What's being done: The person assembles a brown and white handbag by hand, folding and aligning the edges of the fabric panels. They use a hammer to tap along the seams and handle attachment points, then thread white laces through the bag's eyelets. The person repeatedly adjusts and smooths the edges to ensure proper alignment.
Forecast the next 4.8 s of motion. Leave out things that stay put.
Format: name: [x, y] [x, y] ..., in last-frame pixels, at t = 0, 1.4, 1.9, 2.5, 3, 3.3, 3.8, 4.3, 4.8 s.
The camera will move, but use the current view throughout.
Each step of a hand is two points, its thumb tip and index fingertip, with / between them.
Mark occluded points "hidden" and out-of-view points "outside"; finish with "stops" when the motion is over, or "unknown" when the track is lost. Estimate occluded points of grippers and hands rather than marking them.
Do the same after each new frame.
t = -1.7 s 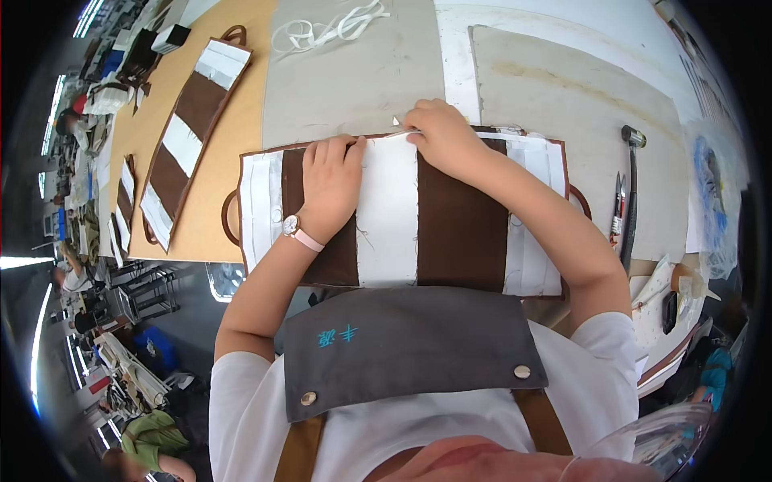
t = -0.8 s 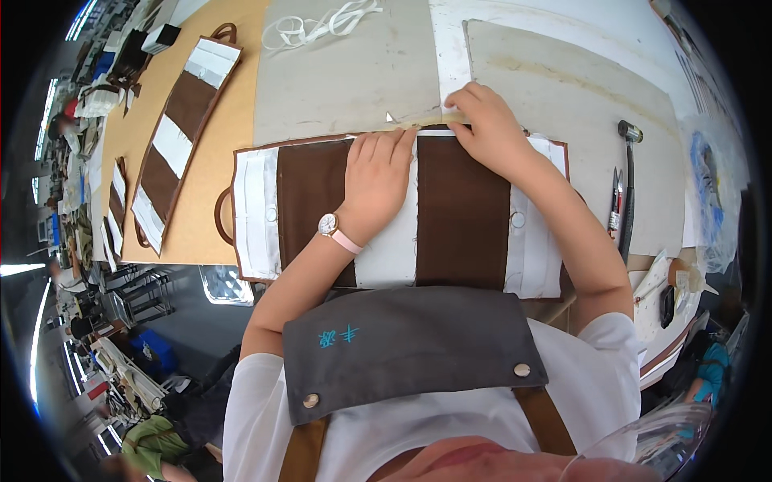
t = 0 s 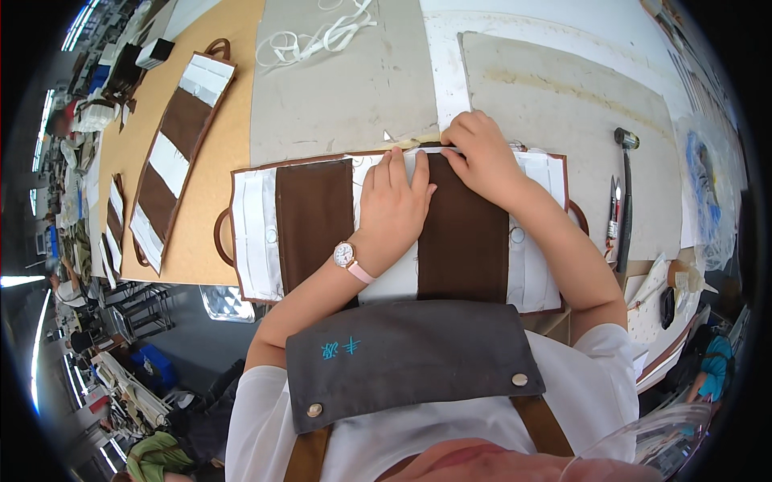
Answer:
left hand: [427, 186]/[423, 151] [413, 171]/[423, 145] [419, 174]/[428, 154] [418, 177]/[427, 149] [450, 194]/[439, 154] [459, 190]/[460, 155] [440, 182]/[439, 150] [467, 190]/[478, 158] [473, 191]/[482, 160]
right hand: [448, 150]/[447, 142] [458, 148]/[449, 144] [464, 170]/[458, 169] [468, 173]/[454, 159] [473, 153]/[473, 148] [480, 150]/[477, 148] [489, 172]/[486, 165] [497, 153]/[497, 151] [498, 153]/[498, 152]

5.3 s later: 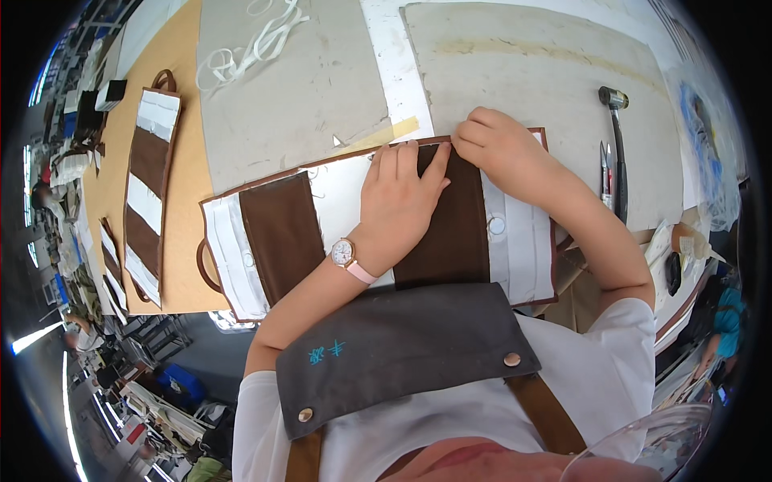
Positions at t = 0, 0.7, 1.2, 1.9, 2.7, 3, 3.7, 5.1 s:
brown and white handbag panel: [364, 224] [361, 222] [362, 219] [360, 215] [366, 211] [367, 211] [372, 204] [371, 203]
left hand: [440, 180]/[447, 144] [452, 190]/[462, 152] [454, 183]/[465, 145] [443, 172]/[454, 141] [476, 190]/[491, 145] [472, 183]/[487, 142] [473, 176]/[488, 142] [466, 164]/[499, 144]
right hand: [474, 158]/[468, 150] [484, 141]/[474, 132] [482, 139]/[480, 135] [488, 161]/[468, 143] [501, 136]/[495, 129] [506, 152]/[501, 143] [525, 143]/[521, 132] [523, 175]/[517, 145]

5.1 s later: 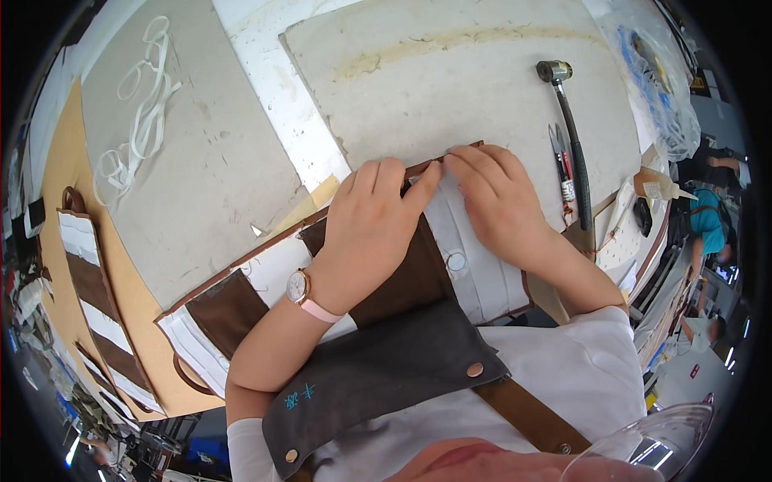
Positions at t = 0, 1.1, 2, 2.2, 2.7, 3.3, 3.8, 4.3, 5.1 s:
brown and white handbag panel: [316, 282] [316, 293] [321, 298] [322, 301] [320, 297] [318, 308] [302, 322] [299, 317] [327, 277]
black-handled hammer: [572, 133] [589, 101] [503, 215] [324, 381] [298, 254] [238, 315] [210, 347] [157, 340] [591, 115]
left hand: [403, 201]/[436, 169] [403, 188]/[427, 168] [280, 236]/[277, 210] [277, 254]/[268, 228] [271, 253]/[263, 228] [193, 285]/[188, 279] [173, 298]/[169, 296] [166, 292]/[164, 292] [164, 353]/[157, 335]
right hand: [470, 192]/[456, 162] [577, 100]/[578, 95] [495, 139]/[521, 161] [388, 171]/[448, 180] [346, 188]/[398, 184] [269, 246]/[301, 221] [266, 265]/[311, 250] [177, 291]/[198, 270] [585, 93]/[594, 98]

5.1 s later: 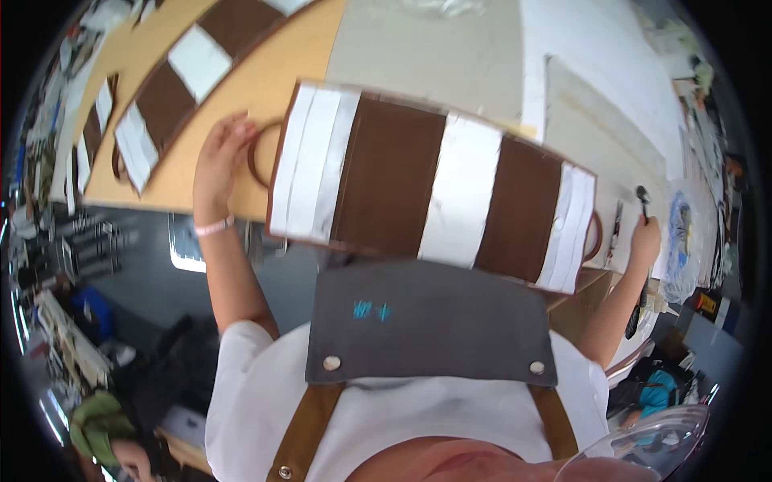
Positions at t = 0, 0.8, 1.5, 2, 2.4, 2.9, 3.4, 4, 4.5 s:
brown and white handbag panel: [456, 190] [445, 183] [434, 175] [440, 164] [436, 171] [294, 59] [198, 60] [205, 57] [205, 57]
brown and white handbag panel: [94, 133] [94, 133] [94, 133] [94, 133] [94, 133] [94, 133] [94, 133] [92, 137] [35, 132]
black-handled hammer: [645, 217] [639, 239] stops
right hand: [642, 216]/[644, 223] [611, 153]/[628, 133] [606, 179]/[595, 163] [598, 190]/[593, 181] [592, 183]/[591, 176] [570, 40]/[556, 31] [281, 84]/[264, 56] [275, 88]/[261, 72] [286, 78]/[275, 62]

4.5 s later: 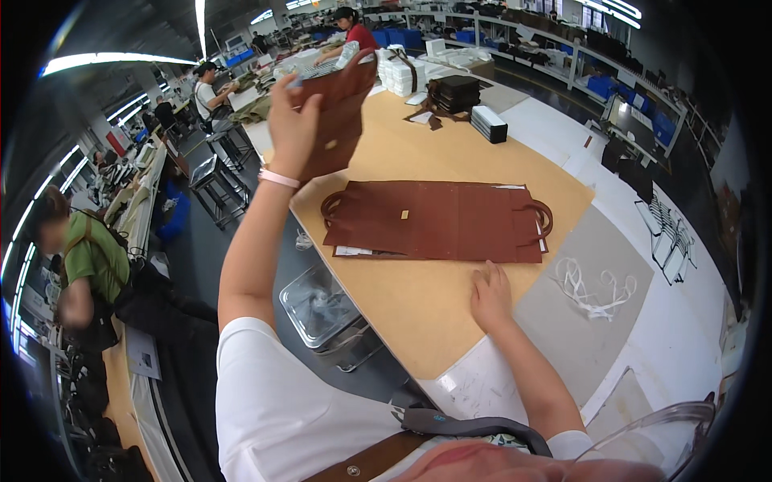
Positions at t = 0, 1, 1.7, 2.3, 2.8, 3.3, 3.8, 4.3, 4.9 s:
brown and white handbag panel: [328, 123] [469, 384] [534, 418] [540, 412] stops
bunch of white strips: [594, 292] [594, 292] [594, 292] [628, 339] [573, 460] [570, 462] [551, 481] [544, 477] [517, 423]
left hand: [316, 102]/[296, 82] [421, 321]/[421, 298] [452, 304]/[458, 294] [599, 341]/[607, 338] [575, 402]/[578, 402] [567, 390]/[575, 400] [554, 401]/[560, 411] [546, 365]/[564, 388] [533, 365]/[553, 368]
right hand: [474, 290]/[476, 273] [584, 433]/[571, 422] [604, 480]/[612, 472] [598, 434]/[603, 420] [607, 470]/[609, 446] outside outside unknown

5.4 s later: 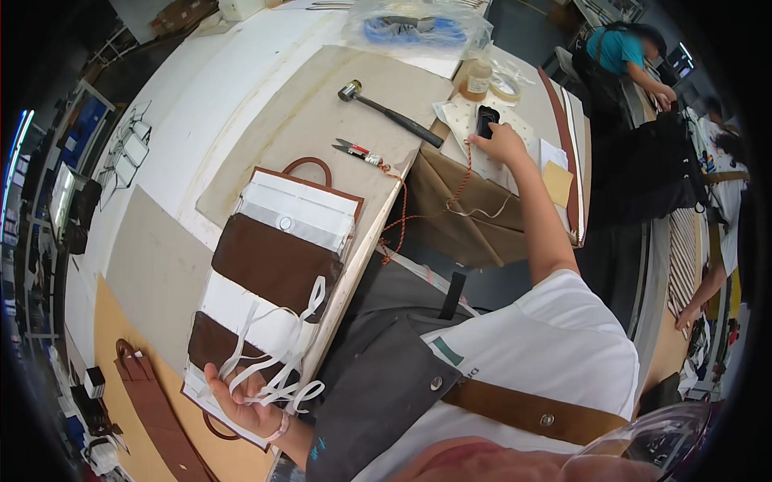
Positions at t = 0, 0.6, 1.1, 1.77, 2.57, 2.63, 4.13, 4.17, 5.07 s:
bunch of white strips: [275, 359] [279, 361] [285, 359] [274, 372] [200, 420] [198, 421] [402, 213] [415, 184] [477, 146]
left hand: [207, 384]/[206, 364] [211, 386]/[213, 363] [221, 376]/[221, 346] [205, 374]/[200, 337] [167, 441]/[153, 417] [168, 441]/[153, 418] [312, 342]/[306, 309] [297, 343]/[290, 312] [236, 355]/[228, 334]
right hand: [470, 138]/[491, 130] [495, 131]/[494, 128] [478, 137]/[474, 138] [309, 336]/[283, 319] [168, 222]/[175, 209] [137, 222]/[153, 205] [485, 130]/[480, 123] [511, 105]/[506, 97] [469, 169]/[465, 163]

